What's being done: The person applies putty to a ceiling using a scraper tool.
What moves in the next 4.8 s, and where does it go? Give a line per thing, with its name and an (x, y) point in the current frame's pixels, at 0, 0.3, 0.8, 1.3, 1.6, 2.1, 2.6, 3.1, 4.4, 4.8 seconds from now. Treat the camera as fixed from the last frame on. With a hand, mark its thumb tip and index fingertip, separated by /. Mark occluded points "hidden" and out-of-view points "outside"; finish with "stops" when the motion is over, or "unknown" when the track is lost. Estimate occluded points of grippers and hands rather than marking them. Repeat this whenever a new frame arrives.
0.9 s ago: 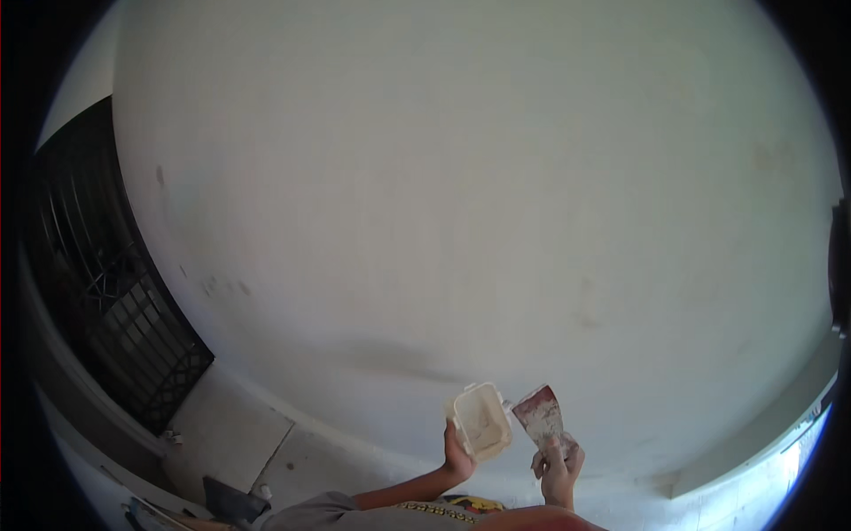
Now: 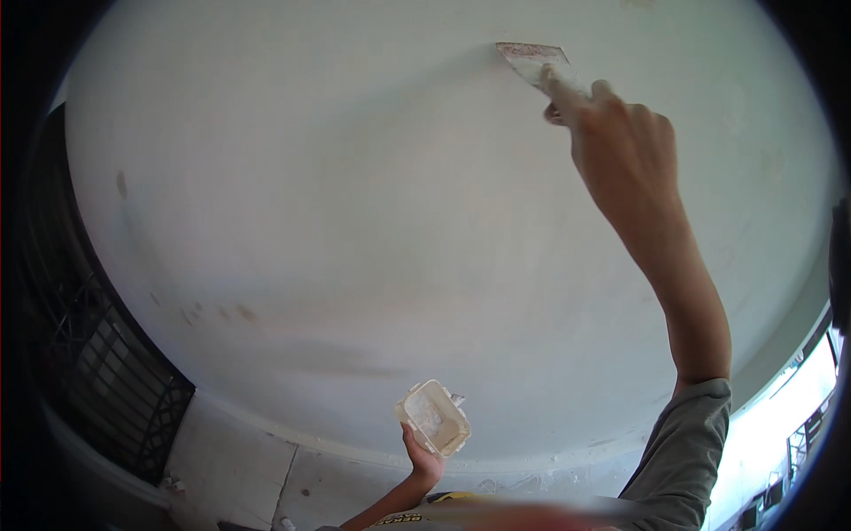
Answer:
white plastic putty container: (433, 418) (435, 416) (436, 412) (439, 414) (436, 414) hidden hidden hidden (442, 417) (476, 426)
wide rusty putty scraper: (543, 72) (568, 113) (579, 97) (609, 43) (570, 131) (564, 43) (527, 46) (541, 86) (489, 239) (476, 446)
small metal putty knife: (456, 400) (458, 399) (462, 397) (465, 400) (463, 400) hidden hidden hidden (474, 409) (511, 440)
right hand: (575, 110)/(560, 84) (606, 155)/(586, 120) (632, 144)/(605, 121) (647, 114)/(617, 86) (626, 165)/(600, 134) (619, 104)/(588, 71) (590, 82)/(553, 51) (593, 124)/(579, 106) (510, 293)/(503, 266) (474, 448)/(486, 459)

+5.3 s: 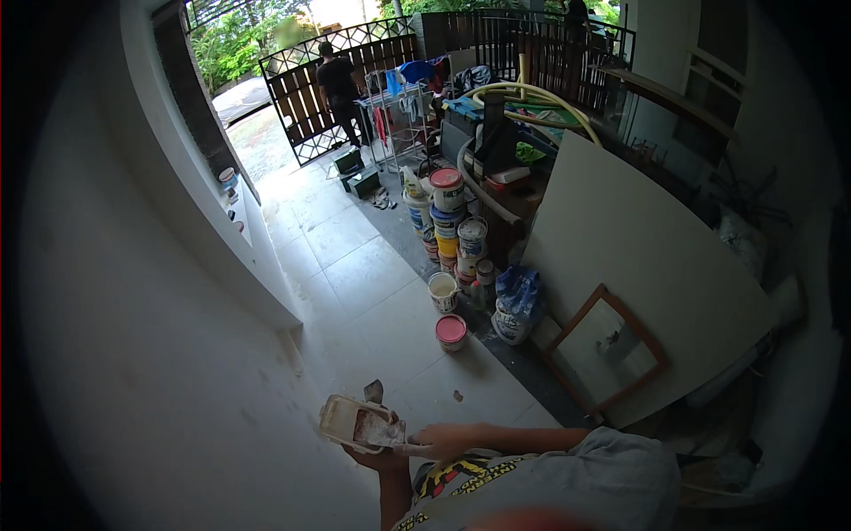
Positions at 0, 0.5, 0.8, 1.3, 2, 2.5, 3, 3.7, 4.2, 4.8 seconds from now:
white plastic putty container: (354, 423) (320, 361) (303, 327) (305, 281) (305, 224) (295, 189) (338, 156) (397, 148) (409, 129) (414, 132)
wide rusty putty scraper: (382, 431) (338, 371) (319, 339) (317, 292) (312, 232) (298, 196) (339, 163) (391, 154) (403, 133) (408, 134)
small metal putty knife: (374, 393) (341, 336) (325, 307) (328, 268) (324, 216) (311, 184) (353, 156) hidden hidden hidden
left hand: (340, 438)/(353, 407) (304, 369)/(322, 347) (289, 333)/(309, 315) (291, 284)/(309, 272) (292, 225)/(308, 217) (287, 187)/(302, 182) (331, 154)/(346, 153) (392, 145)/(402, 146) (405, 126)/(414, 127) (410, 129)/(419, 131)
right hand: (398, 450)/(422, 450) (443, 271)/(455, 267) (468, 192)/(482, 191) (431, 330)/(440, 331) (380, 117)/(385, 119) (358, 207)/(368, 208) (378, 138)/(394, 124) (384, 155)/(384, 164) (399, 135)/(397, 143) (401, 136)/(397, 143)

